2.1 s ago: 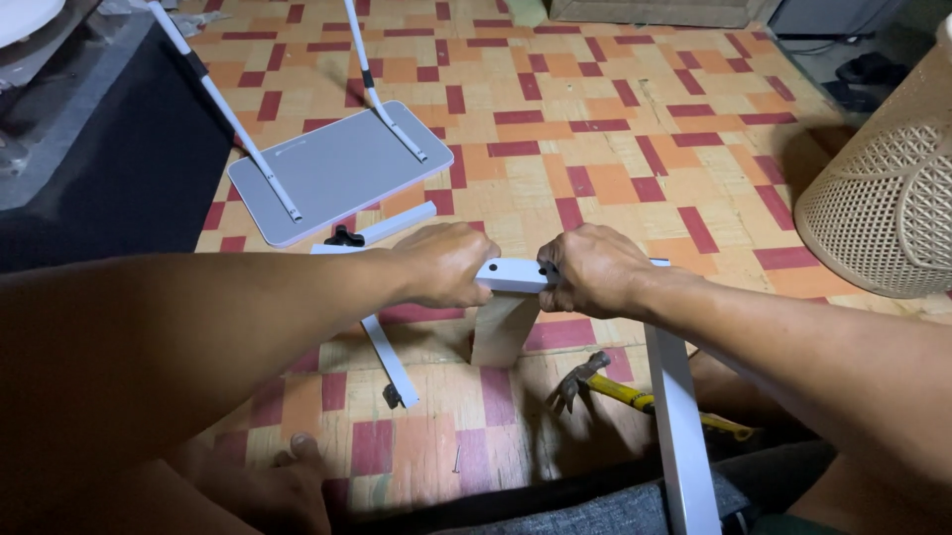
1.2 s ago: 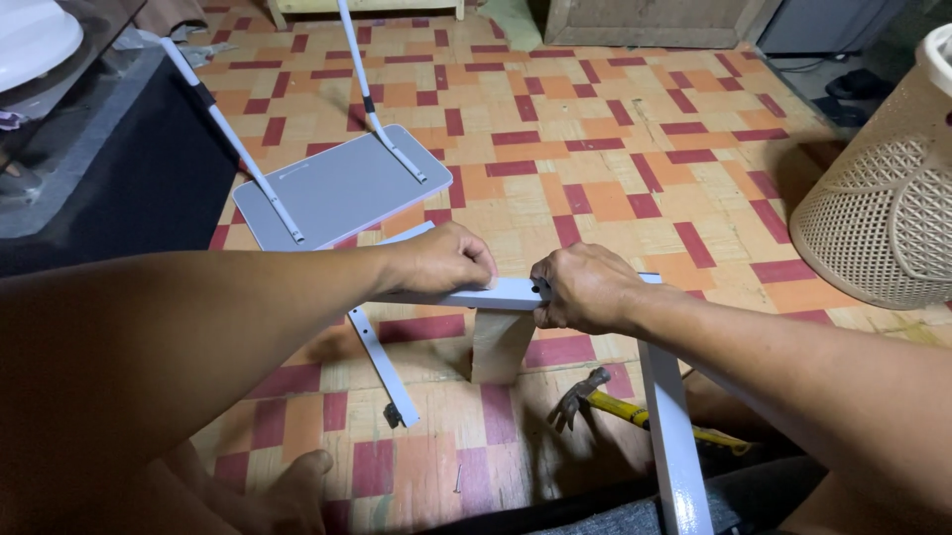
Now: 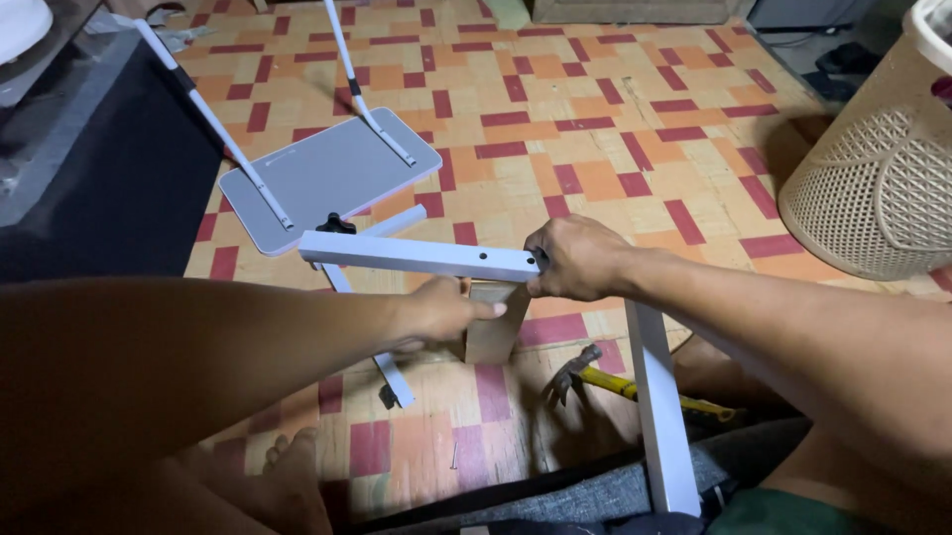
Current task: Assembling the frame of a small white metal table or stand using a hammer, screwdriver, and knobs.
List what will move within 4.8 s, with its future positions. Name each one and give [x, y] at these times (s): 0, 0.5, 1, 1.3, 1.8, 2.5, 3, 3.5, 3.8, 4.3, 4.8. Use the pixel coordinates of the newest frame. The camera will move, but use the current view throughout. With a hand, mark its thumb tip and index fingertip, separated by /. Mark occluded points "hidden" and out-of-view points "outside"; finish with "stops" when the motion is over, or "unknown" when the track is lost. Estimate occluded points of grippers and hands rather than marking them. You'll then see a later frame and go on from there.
white L-shaped metal table leg: [506, 263] [666, 136] [740, 64] [710, 90] [704, 95] [619, 160] [612, 173] [600, 178] [591, 137] [570, 141] [555, 146]
wooden plank: [494, 321] [491, 272] [477, 59] outside [472, 81] [485, 238] [498, 268] [518, 215] [482, 222] [442, 275] [439, 291]
black-handled screwdriver: [538, 259] [678, 125] hidden hidden hidden hidden [654, 206] [644, 186] [646, 184] [631, 197] [617, 199]
left hand: [500, 311]/[493, 297] [496, 250]/[467, 245] outside/[452, 11] outside outside [519, 197]/[487, 200] [520, 201]/[478, 208] [506, 112]/[512, 141] [464, 44]/[500, 97] [530, 124]/[539, 165] [566, 171]/[562, 187]
right hand: [531, 292]/[540, 272] [615, 173]/[645, 155] [677, 83]/[710, 95] [645, 117]/[683, 124] [660, 87]/[659, 113] [601, 157]/[608, 187] [613, 179]/[587, 174] [622, 174]/[573, 164] [594, 161]/[566, 139] [565, 197]/[558, 135] [552, 224]/[551, 140]

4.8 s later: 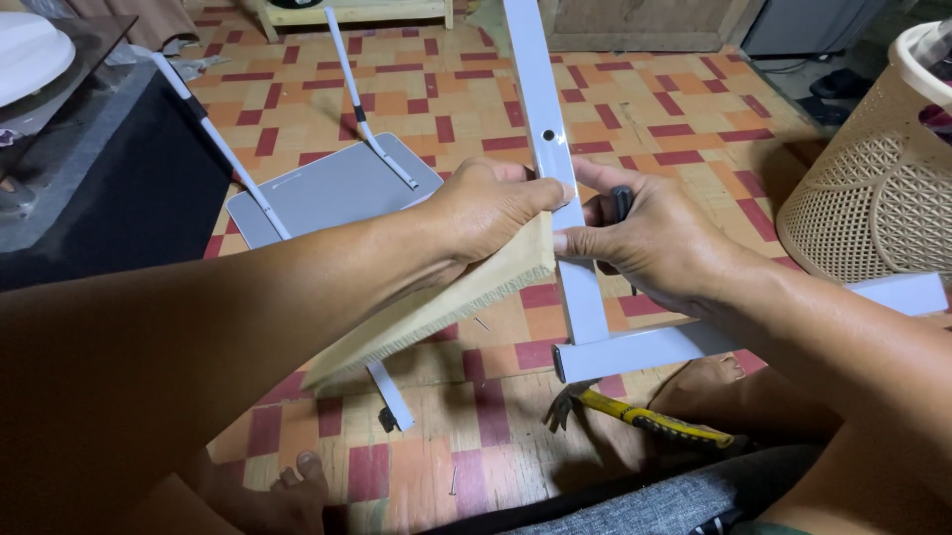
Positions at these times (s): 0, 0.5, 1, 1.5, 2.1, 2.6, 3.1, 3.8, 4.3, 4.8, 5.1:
white L-shaped metal table leg: [556, 166] [575, 164] [605, 170] [587, 207] [556, 229] [551, 188] [554, 190] [549, 185] stops
wooden plank: [446, 305] [460, 286] [469, 264] [446, 193] [459, 305] [449, 309] [433, 322] stops
black-handled screwdriver: [616, 215] [626, 220] [641, 244] [653, 210] [670, 161] [654, 185] [651, 183] [660, 223] [655, 193] [663, 182] [667, 177]
black star knob: hidden hidden hidden hidden [621, 144] [595, 184] [596, 199] [589, 196] [590, 184] [593, 171] [598, 168]
left hand: [567, 190]/[564, 205] [565, 141]/[555, 168] [529, 101]/[519, 153] outside/[474, 25] [576, 195]/[576, 153] [551, 218]/[555, 171] [556, 223]/[561, 174] [554, 220]/[559, 169] stops
right hand: [554, 239]/[553, 160] [575, 215]/[553, 192] [616, 155]/[586, 189] [599, 178]/[564, 213] [596, 169]/[589, 117] [582, 227]/[572, 179] [602, 184]/[593, 218] [606, 173]/[587, 195] [601, 178]/[580, 178] [603, 186]/[588, 157] [600, 193]/[599, 155]

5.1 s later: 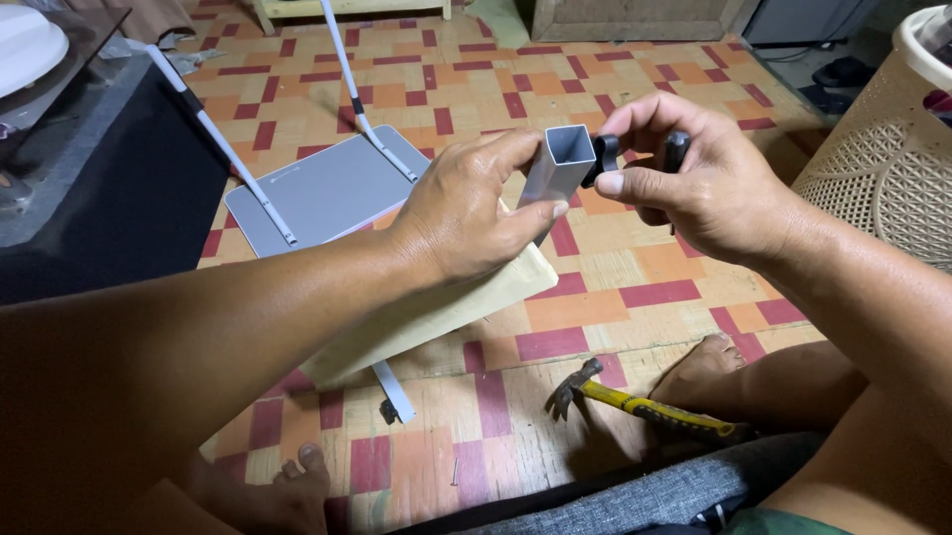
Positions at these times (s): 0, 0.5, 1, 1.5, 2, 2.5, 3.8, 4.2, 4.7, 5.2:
white L-shaped metal table leg: [552, 174] [548, 236] [562, 292] [554, 284] [551, 309] [552, 273] [566, 318] [573, 292] [614, 294] [582, 200]
wooden plank: [434, 312] [444, 300] [447, 317] [425, 322] [392, 340] [385, 341] [406, 340] [416, 326] [477, 307] [411, 250]
black-handled screwdriver: [674, 166] [668, 169] [678, 153] [665, 160] [652, 169] [640, 176] [648, 165] [628, 200] [654, 172] [635, 206]
black star knob: [602, 158] [604, 156] [603, 142] [588, 153] [584, 174] [577, 181] [574, 177] [592, 166] [622, 104] hidden
left hand: [560, 206]/[560, 159] [562, 193]/[549, 101] [563, 200]/[561, 147] [554, 191]/[554, 160] [552, 212]/[553, 189] [532, 212]/[546, 204] [545, 220]/[533, 214] [560, 204]/[551, 183] [579, 159]/[556, 32] outside
right hand: [605, 183]/[604, 144] [607, 172]/[611, 140] [604, 172]/[613, 127] [593, 177]/[588, 141] [592, 186]/[581, 166] [584, 186]/[575, 182] [591, 188]/[583, 165] [574, 242]/[565, 212] [591, 200]/[571, 186] [599, 264]/[599, 233]

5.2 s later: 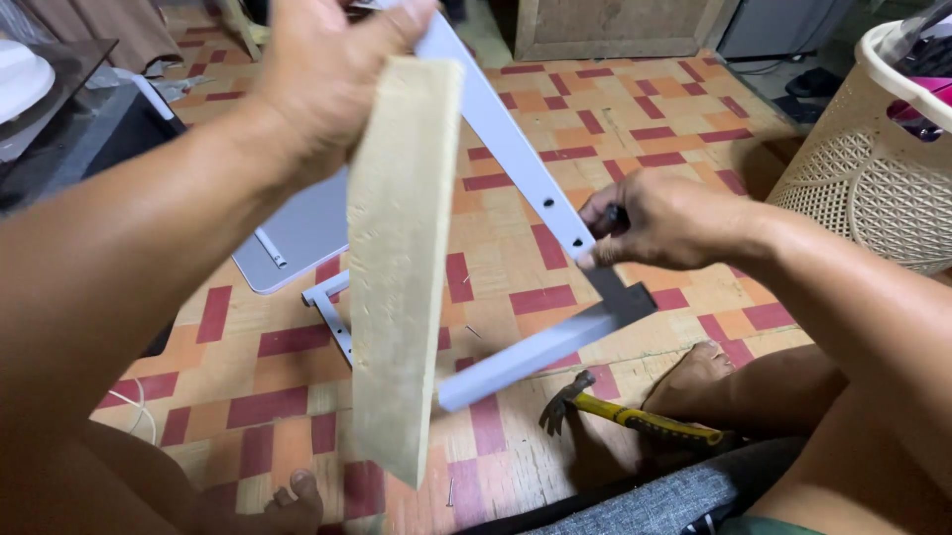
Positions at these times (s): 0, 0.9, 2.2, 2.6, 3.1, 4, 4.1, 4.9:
white L-shaped metal table leg: [559, 217] [576, 174] [500, 300] [503, 299] [514, 228] [487, 284] [482, 283] [501, 291]
wooden plank: [399, 267] [467, 371] [493, 350] [495, 346] [504, 341] [502, 351] [496, 347] [487, 362]
black-handled screwdriver: [611, 221] hidden [534, 308] [536, 295] [556, 212] [531, 277] [517, 280] [513, 287]
black star knob: hidden hidden [451, 171] [437, 177] [376, 142] [325, 254] [316, 255] [323, 261]
left hand: [430, 11]/[420, 4] [477, 343]/[465, 319] [484, 315]/[495, 292] [480, 314]/[487, 293] [496, 310]/[500, 303] [491, 310]/[486, 289] [483, 309]/[485, 305] [512, 318]/[511, 237]
right hand: [579, 276]/[580, 247] [589, 172]/[598, 218] [506, 310]/[508, 335] [512, 301]/[507, 317] [524, 229]/[526, 246] [508, 306]/[500, 281] [511, 317]/[499, 279] [516, 315]/[507, 287]

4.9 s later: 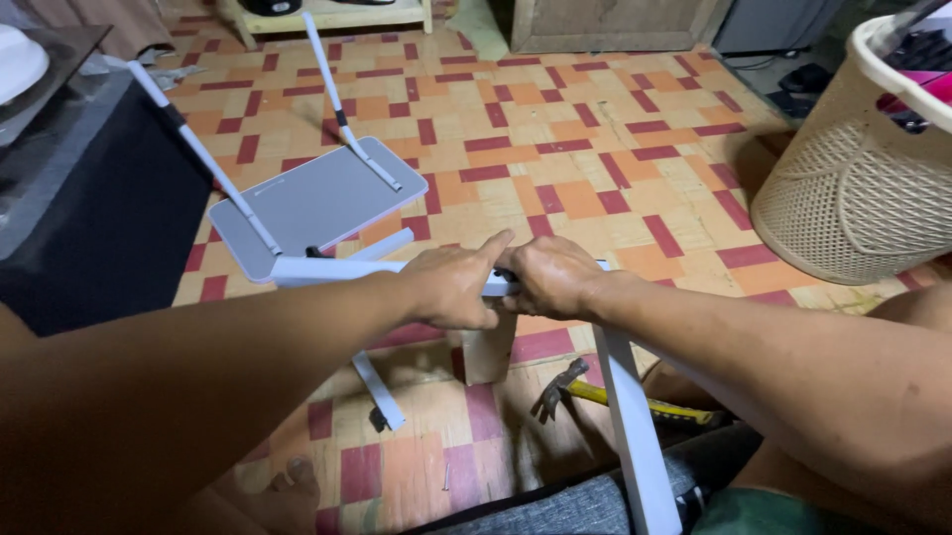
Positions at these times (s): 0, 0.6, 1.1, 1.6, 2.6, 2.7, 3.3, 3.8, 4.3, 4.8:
white L-shaped metal table leg: [495, 281] [495, 285] [520, 323] [513, 290] [497, 299] [496, 299] [486, 303] [506, 293] [510, 288] [499, 288]
black-handled screwdriver: [507, 276] [528, 429] [532, 360] [536, 294] [511, 293] [512, 293] [502, 298] [526, 277] [537, 272] [520, 282]
black star knob: [315, 253] [293, 260] hidden hidden [301, 295] [303, 293] hidden hidden [322, 284] [327, 280]
left hand: [506, 308]/[505, 227] [466, 293]/[480, 286] [482, 349]/[493, 334] [475, 319]/[488, 304] [462, 322]/[460, 313] [461, 322]/[457, 312] [460, 338]/[458, 304] [464, 309]/[467, 301] [454, 309]/[456, 303] [465, 311]/[461, 297]
right hand: [510, 304]/[500, 277] [563, 445]/[565, 418] outside/[620, 529] [546, 336]/[545, 336] [512, 320]/[516, 297] [515, 319]/[518, 298] [511, 322]/[515, 305] [528, 322]/[523, 298] [538, 313]/[537, 300] [517, 311]/[515, 295]

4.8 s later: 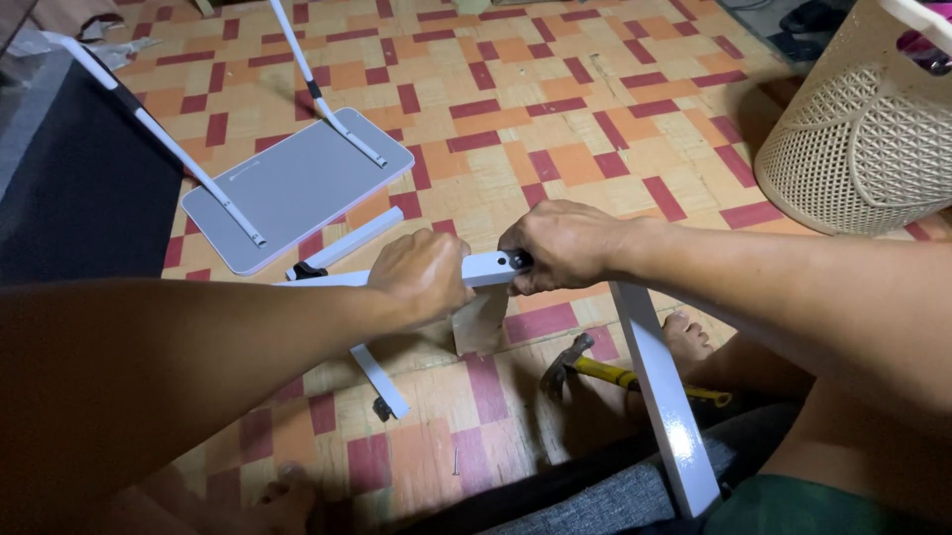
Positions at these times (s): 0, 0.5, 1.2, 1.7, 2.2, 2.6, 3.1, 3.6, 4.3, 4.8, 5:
left hand: [463, 295]/[457, 280] [444, 303]/[440, 281] [451, 298]/[451, 275] [457, 295]/[450, 274] [457, 298]/[455, 284] [451, 299]/[446, 289] [456, 297]/[446, 288] [472, 300]/[464, 284] [457, 293]/[451, 281] [485, 298]/[477, 268] [488, 288]/[485, 268]

